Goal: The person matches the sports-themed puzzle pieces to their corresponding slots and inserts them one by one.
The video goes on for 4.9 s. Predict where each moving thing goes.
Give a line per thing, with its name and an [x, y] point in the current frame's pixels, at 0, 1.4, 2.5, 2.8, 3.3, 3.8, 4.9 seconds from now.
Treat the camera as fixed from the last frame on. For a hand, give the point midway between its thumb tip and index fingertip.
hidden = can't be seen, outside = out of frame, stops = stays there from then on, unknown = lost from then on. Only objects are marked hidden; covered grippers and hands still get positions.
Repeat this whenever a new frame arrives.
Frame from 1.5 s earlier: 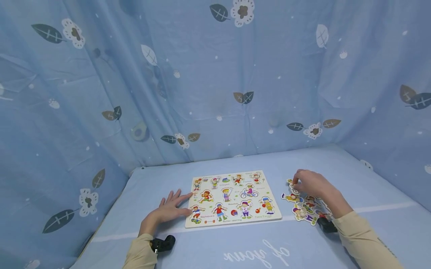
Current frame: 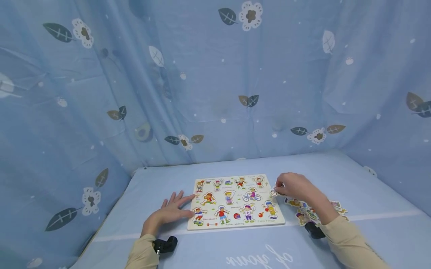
cycling child puzzle piece: [278, 191] [251, 196] stops
right hand: [274, 192] [249, 196] [251, 200] [251, 201] [260, 182] [287, 174] [325, 200]

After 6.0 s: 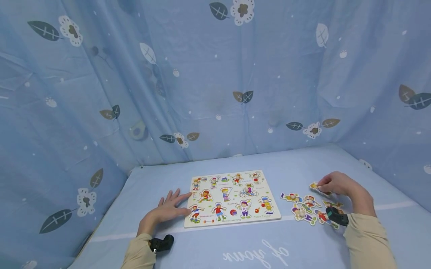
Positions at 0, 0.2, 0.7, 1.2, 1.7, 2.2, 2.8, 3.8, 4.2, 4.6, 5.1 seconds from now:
blond child with racket puzzle piece: [317, 186] [316, 184] [302, 177] [281, 171] [254, 175] [227, 185] [225, 193] stops

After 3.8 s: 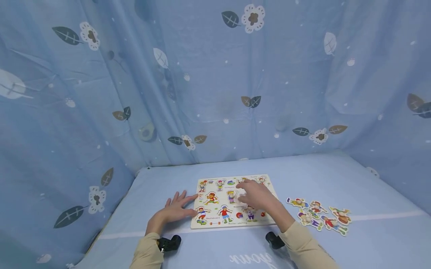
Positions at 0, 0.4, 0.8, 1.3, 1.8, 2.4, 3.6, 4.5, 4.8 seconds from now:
yellow-shirted table tennis player puzzle piece: [298, 203] [298, 203] [298, 203] [298, 203] [296, 203] [296, 200] [286, 198] [273, 208] [273, 208]
right hand: [235, 195] [251, 192] [284, 184] [298, 199] [298, 203] [298, 200] [286, 200] [274, 212] [272, 212]

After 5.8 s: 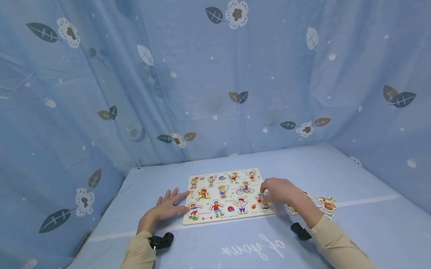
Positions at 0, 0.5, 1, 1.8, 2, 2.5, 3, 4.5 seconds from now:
skateboarding child puzzle piece: [305, 198] [305, 198] [305, 198] [304, 199] [304, 198] [303, 198] [300, 195] [227, 194]
right hand: [262, 199] [280, 185] [291, 186] [304, 196] [304, 197] [304, 197] [301, 193] [225, 193]

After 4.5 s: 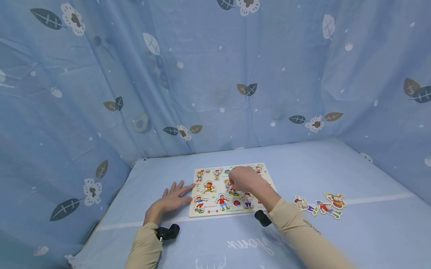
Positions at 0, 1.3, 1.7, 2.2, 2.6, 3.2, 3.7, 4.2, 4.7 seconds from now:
skateboarding child puzzle piece: [233, 189] [200, 204] stops
right hand: [231, 188] [198, 211] [196, 207] [195, 205] [206, 201] [224, 193] [255, 183] [286, 192] [298, 206]

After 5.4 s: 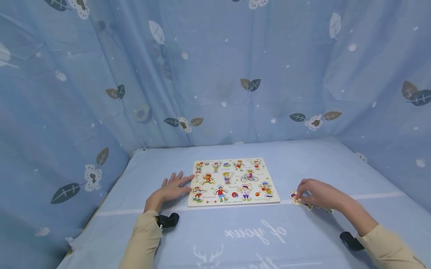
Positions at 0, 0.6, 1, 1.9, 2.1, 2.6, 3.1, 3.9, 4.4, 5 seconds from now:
purple-trousered child puzzle piece: [300, 200] [298, 198] [285, 194] [247, 193] stops
right hand: [297, 204] [294, 202] [281, 194] [245, 190] [244, 193] [246, 198] [241, 196] [257, 191] [291, 189] [327, 195]

